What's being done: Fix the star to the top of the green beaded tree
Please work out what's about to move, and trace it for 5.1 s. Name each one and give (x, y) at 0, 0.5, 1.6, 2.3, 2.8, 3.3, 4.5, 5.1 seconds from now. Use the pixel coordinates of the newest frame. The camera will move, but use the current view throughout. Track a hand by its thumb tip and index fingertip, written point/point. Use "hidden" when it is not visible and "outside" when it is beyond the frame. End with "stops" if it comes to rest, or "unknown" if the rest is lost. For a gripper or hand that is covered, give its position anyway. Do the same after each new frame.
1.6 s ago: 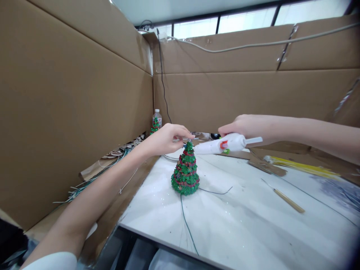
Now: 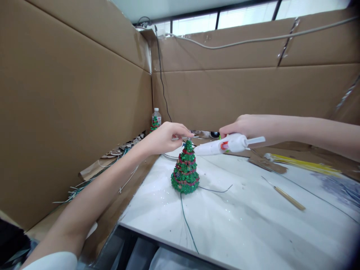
white hot glue gun: (226, 144) (231, 145) (231, 148) (248, 166) (254, 172) (253, 173) (235, 171) (234, 172)
bundle of green and white wires: (104, 169) (104, 169) (104, 169) (104, 169) (104, 169) (104, 169) (104, 169) (126, 167)
left hand: (181, 140)/(195, 139) (181, 140)/(195, 139) (181, 140)/(195, 140) (191, 140)/(194, 138) (190, 141)/(187, 138) (186, 143)/(187, 145) (159, 142)/(159, 139) (145, 158)/(142, 157)
right hand: (235, 144)/(232, 144) (239, 145)/(236, 144) (241, 145)/(234, 146) (265, 156)/(251, 156) (273, 163)/(258, 164) (267, 166)/(261, 166) (243, 173)/(240, 165) (243, 173)/(238, 169)

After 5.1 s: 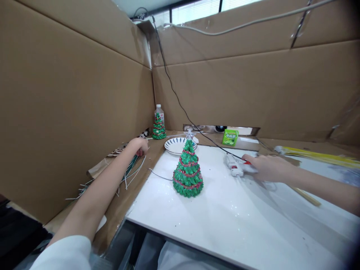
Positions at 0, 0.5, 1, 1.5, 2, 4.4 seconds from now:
white hot glue gun: (241, 167) (241, 167) (248, 171) stops
bundle of green and white wires: (130, 165) (131, 165) (133, 164) (132, 163) (132, 165) (116, 171)
right hand: (251, 168)/(245, 164) (252, 172)/(246, 164) (238, 159)/(239, 146) (237, 160)/(236, 147) (234, 165)/(232, 147) (94, 124)/(97, 135)

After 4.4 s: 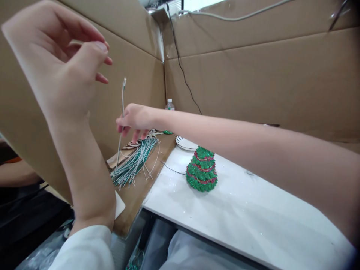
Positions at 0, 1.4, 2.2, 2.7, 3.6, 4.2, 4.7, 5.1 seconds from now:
white and green wire lead: (121, 124) (135, 66) (160, 69) (155, 64) (171, 74) (174, 72) (177, 63) (181, 49)
bundle of green and white wires: (135, 161) (132, 157) (136, 155) stops
right hand: (116, 115)/(118, 126) (131, 63)/(129, 76) (159, 63)/(156, 73) (155, 59)/(151, 68) (171, 73)/(167, 80) (174, 69)/(170, 76) (175, 58)/(172, 67) (184, 34)/(181, 40)

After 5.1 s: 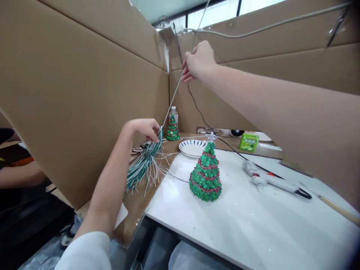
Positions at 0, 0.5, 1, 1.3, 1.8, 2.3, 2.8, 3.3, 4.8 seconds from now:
white and green wire lead: (187, 64) (204, 45) (211, 40) (215, 44) (226, 43) (219, 49) (219, 50) (219, 51) (147, 130)
left hand: (158, 143)/(156, 139) (155, 141)/(160, 139) (158, 146)/(166, 144) (166, 151)/(172, 151) (165, 177)/(169, 176) (163, 146)/(164, 147) (156, 141)/(160, 143) (159, 134)/(154, 130) (141, 126)/(143, 123)
right hand: (190, 51)/(187, 56) (202, 37)/(202, 46) (211, 32)/(208, 47) (216, 35)/(214, 49) (225, 37)/(223, 52) (216, 44)/(214, 61) (218, 44)/(212, 62) (218, 44)/(214, 62) (146, 145)/(150, 134)

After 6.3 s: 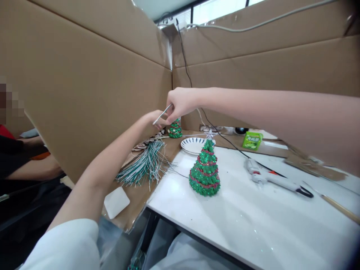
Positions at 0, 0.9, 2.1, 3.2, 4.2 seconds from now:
white and green wire lead: (170, 106) (314, 64) (330, 105) (293, 139) (288, 133)
right hand: (169, 124)/(173, 116) (306, 38)/(272, 73) (244, 106)/(245, 126) (227, 129)/(240, 142) (233, 120)/(241, 134)

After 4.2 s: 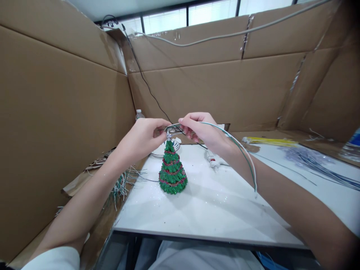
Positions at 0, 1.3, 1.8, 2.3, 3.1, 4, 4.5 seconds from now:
white and green wire lead: (217, 126) (224, 125) (222, 130) (217, 132) (213, 158) (198, 182) (197, 184)
left hand: (166, 133)/(173, 132) (168, 130)/(171, 131) (170, 131)/(175, 130) (174, 131)/(176, 133) (164, 130)/(169, 128) (164, 134)/(170, 132) (163, 135)/(171, 132)
right hand: (180, 121)/(189, 132) (182, 121)/(182, 126) (175, 127)/(177, 135) (175, 127)/(177, 134) (179, 144)/(177, 149) (172, 147)/(175, 149) (173, 151)/(174, 154)

